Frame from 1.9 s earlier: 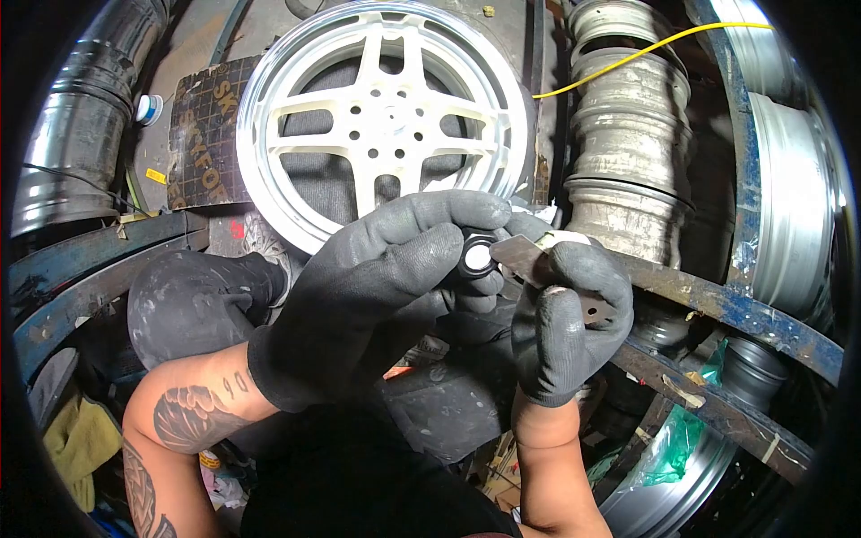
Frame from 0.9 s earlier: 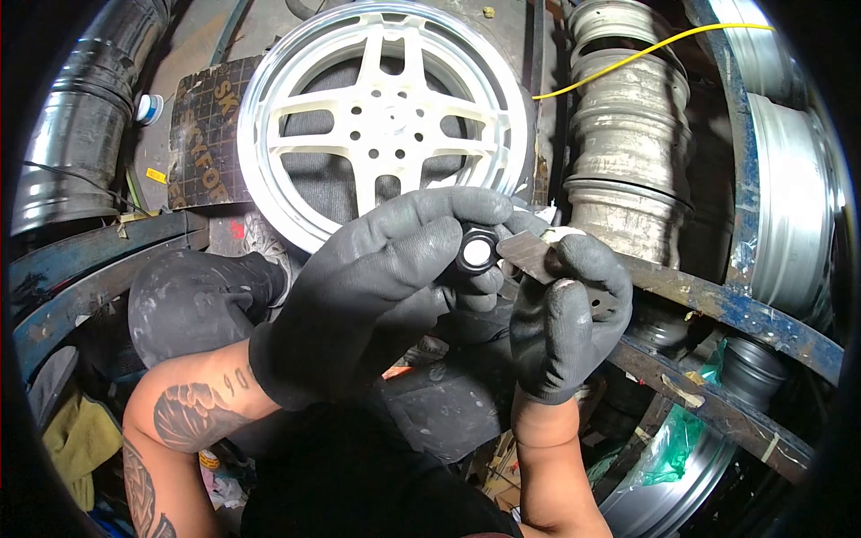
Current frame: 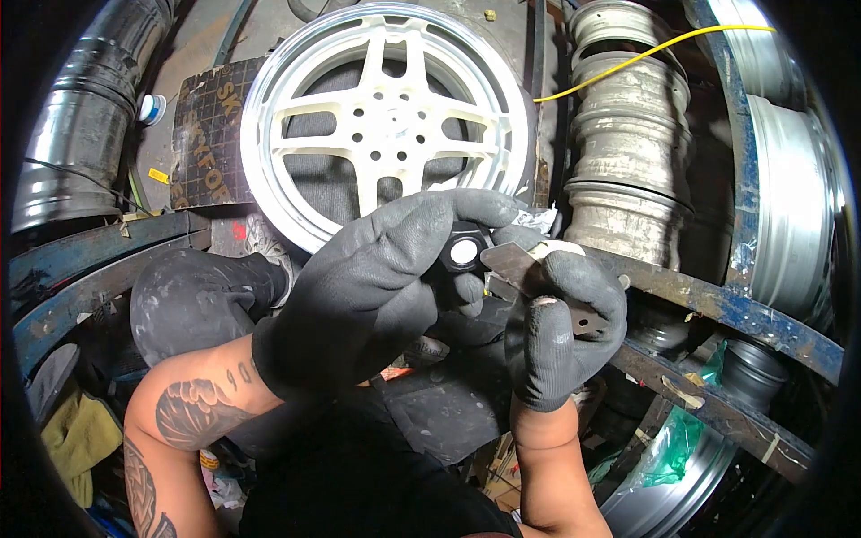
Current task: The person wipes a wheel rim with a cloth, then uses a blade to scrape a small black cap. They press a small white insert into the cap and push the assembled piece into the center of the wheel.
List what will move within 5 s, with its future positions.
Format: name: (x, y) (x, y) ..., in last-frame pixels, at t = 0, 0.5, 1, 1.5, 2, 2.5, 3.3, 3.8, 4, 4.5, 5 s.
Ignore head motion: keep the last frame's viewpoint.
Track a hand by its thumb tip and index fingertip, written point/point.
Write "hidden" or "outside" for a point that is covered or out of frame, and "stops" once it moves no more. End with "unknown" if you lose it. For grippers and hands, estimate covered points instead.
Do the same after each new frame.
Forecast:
small black cap with white center: (464, 250) (464, 249) (463, 248) (466, 247) (475, 264) (477, 268) (474, 267) stops
left hand: (445, 296)/(491, 224) (443, 296)/(484, 219) (469, 291)/(491, 207) (457, 296)/(483, 223) (465, 245)/(491, 225) (464, 229)/(491, 227) (451, 292)/(482, 225) (458, 278)/(480, 228) (468, 245)/(492, 230) (459, 252)/(486, 225) (446, 315)/(484, 230)
right hand: (517, 306)/(531, 271) (517, 302)/(530, 267) (514, 301)/(530, 264) (515, 311)/(530, 280) (560, 303)/(575, 259) (552, 302)/(565, 273) (543, 301)/(563, 262) (547, 295)/(550, 267) (550, 294)/(555, 268) (543, 293)/(546, 266) (542, 288)/(544, 266)

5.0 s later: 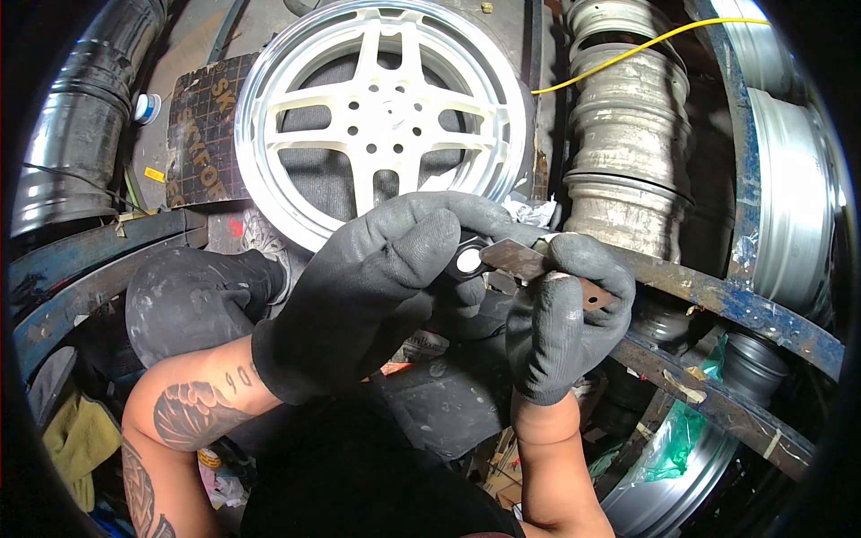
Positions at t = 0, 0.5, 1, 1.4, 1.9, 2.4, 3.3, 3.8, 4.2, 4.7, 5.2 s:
left hand: (444, 310)/(482, 221) (451, 298)/(485, 218) (454, 249)/(481, 222) (451, 254)/(479, 224) (444, 303)/(482, 224) (450, 292)/(479, 215) (447, 213)/(487, 214) (453, 223)/(479, 218) (455, 261)/(479, 217) (449, 298)/(485, 213) (447, 227)/(480, 222)

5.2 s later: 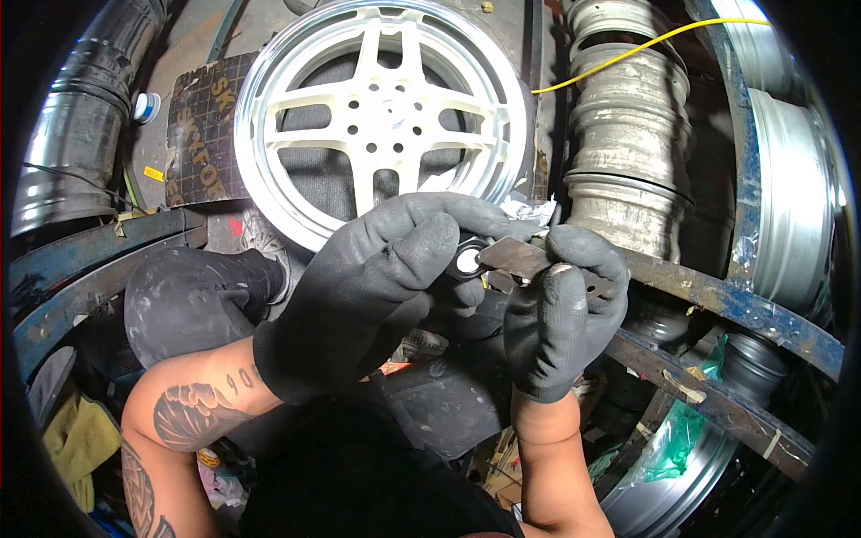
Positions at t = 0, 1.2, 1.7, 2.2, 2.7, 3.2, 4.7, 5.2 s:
small black cap with white center: (468, 260) (456, 260) (450, 255) (454, 256) stops
flat metal blade: (542, 268) (558, 281) (552, 298) (530, 312) stops
left hand: (449, 228)/(481, 222) (441, 179)/(498, 260) (415, 161)/(497, 252) (444, 198)/(495, 249) (449, 215)/(498, 244) (431, 179)/(500, 245) (449, 216)/(494, 255) (444, 190)/(500, 252)
right hand: (549, 277)/(550, 249) (533, 296)/(583, 237) (506, 319)/(557, 277) (496, 333)/(519, 273) (499, 335)/(524, 269) (501, 336)/(519, 263) (462, 339)/(451, 257) (473, 338)/(465, 251)

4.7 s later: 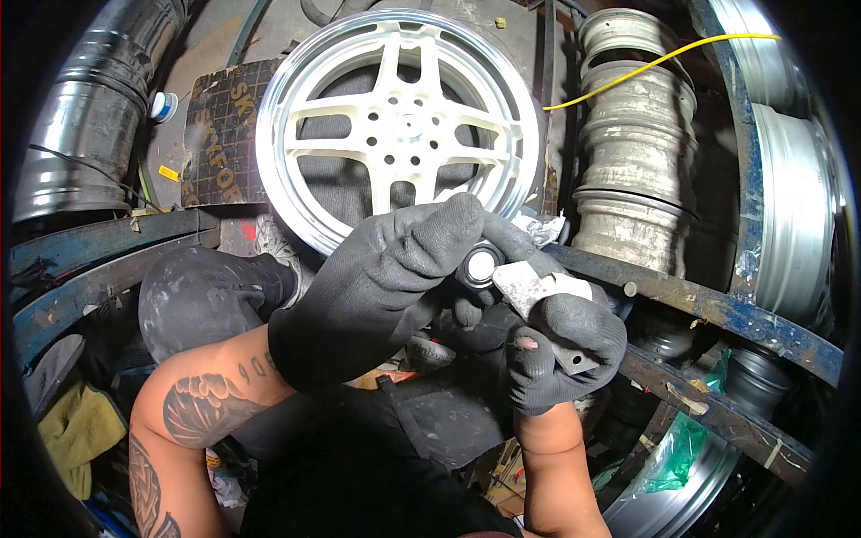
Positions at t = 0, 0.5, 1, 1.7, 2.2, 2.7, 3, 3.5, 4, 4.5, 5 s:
left hand: (476, 226)/(512, 264) (473, 202)/(518, 261) (476, 242)/(511, 260) (477, 227)/(515, 258) (464, 199)/(522, 264) (470, 234)/(520, 261) (462, 273)/(509, 262) (469, 250)/(511, 256) (465, 225)/(510, 255) (442, 187)/(509, 248) (448, 181)/(519, 245)
right hand: (480, 342)/(473, 265) (491, 340)/(486, 259) (495, 337)/(480, 263) (493, 332)/(484, 257) (492, 333)/(483, 260) (495, 342)/(489, 265) (487, 335)/(479, 268) (486, 332)/(484, 275) (484, 335)/(491, 284) (488, 333)/(490, 278) (496, 326)/(495, 262)

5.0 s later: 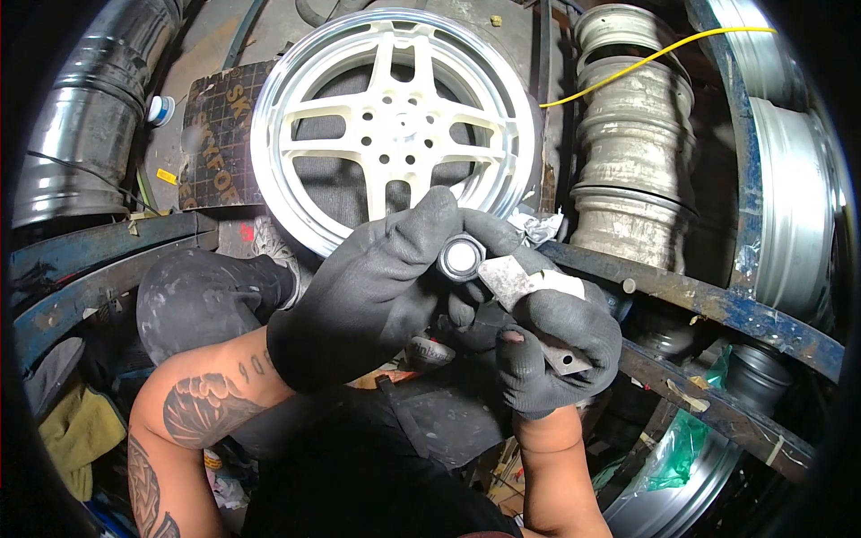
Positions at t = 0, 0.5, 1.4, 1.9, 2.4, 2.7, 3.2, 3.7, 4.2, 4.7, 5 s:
small black cap with white center: (461, 257) (464, 258) (466, 259) (469, 257) (473, 260) (478, 267) (478, 272) (485, 277) stops
flat metal blade: (531, 313) (531, 313) (532, 313) (532, 310) (528, 314) (502, 296) (487, 317) (501, 313) (563, 287) (560, 278) (558, 278)
left hand: (434, 179)/(509, 242) (451, 198)/(513, 247) (456, 221)/(502, 259) (457, 288)/(500, 240) (467, 284)/(512, 229) (477, 272)/(522, 248) (475, 264)/(501, 247) (484, 280)/(512, 248) (468, 249)/(518, 253) (474, 254)/(518, 253) (471, 252)/(511, 254)
right hand: (487, 324)/(484, 259) (494, 335)/(495, 265) (501, 331)/(517, 263) (490, 320)/(502, 288) (484, 320)/(492, 297) (483, 327)/(486, 289) (474, 352)/(491, 304) (492, 337)/(503, 304) (557, 302)/(567, 262) (554, 287)/(559, 251) (552, 285)/(557, 251)

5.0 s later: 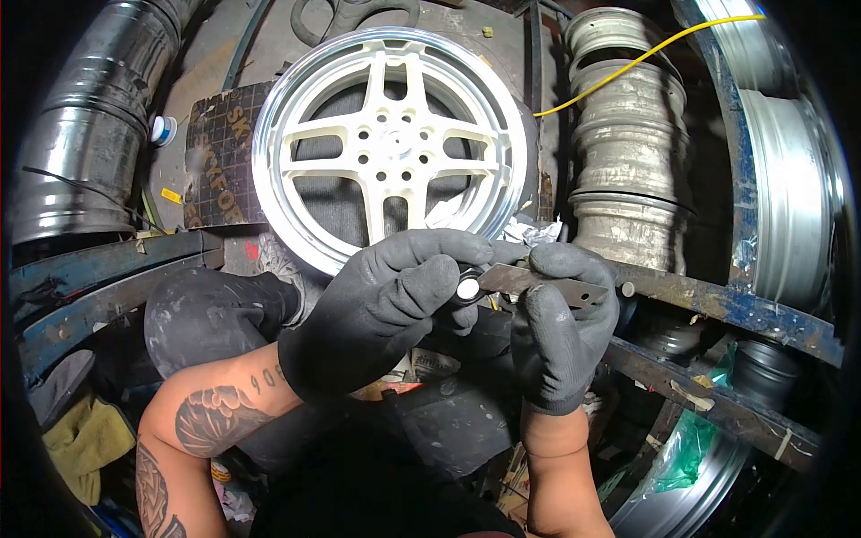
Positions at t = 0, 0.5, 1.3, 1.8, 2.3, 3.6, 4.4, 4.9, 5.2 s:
small black cap with white center: (468, 286) (468, 287) (466, 287) (468, 288) (466, 290) (478, 304) (478, 305) (470, 291) (467, 288)
flat metal blade: (541, 285) (539, 284) (538, 289) (540, 287) (539, 292) (477, 341) (504, 332) (580, 275) (585, 267)
left hand: (450, 264)/(493, 264) (450, 264)/(494, 266) (441, 270)/(491, 266) (441, 270)/(490, 265) (445, 266)/(492, 269) (454, 292)/(497, 285) (453, 291)/(498, 291) (446, 274)/(479, 258) (443, 277)/(476, 256)
right hand: (535, 292)/(538, 260) (530, 288)/(532, 257) (535, 296)/(532, 259) (535, 296)/(531, 259) (532, 303)/(532, 265) (466, 360)/(493, 343) (500, 351)/(507, 323) (597, 274)/(574, 245) (610, 264)/(566, 232)

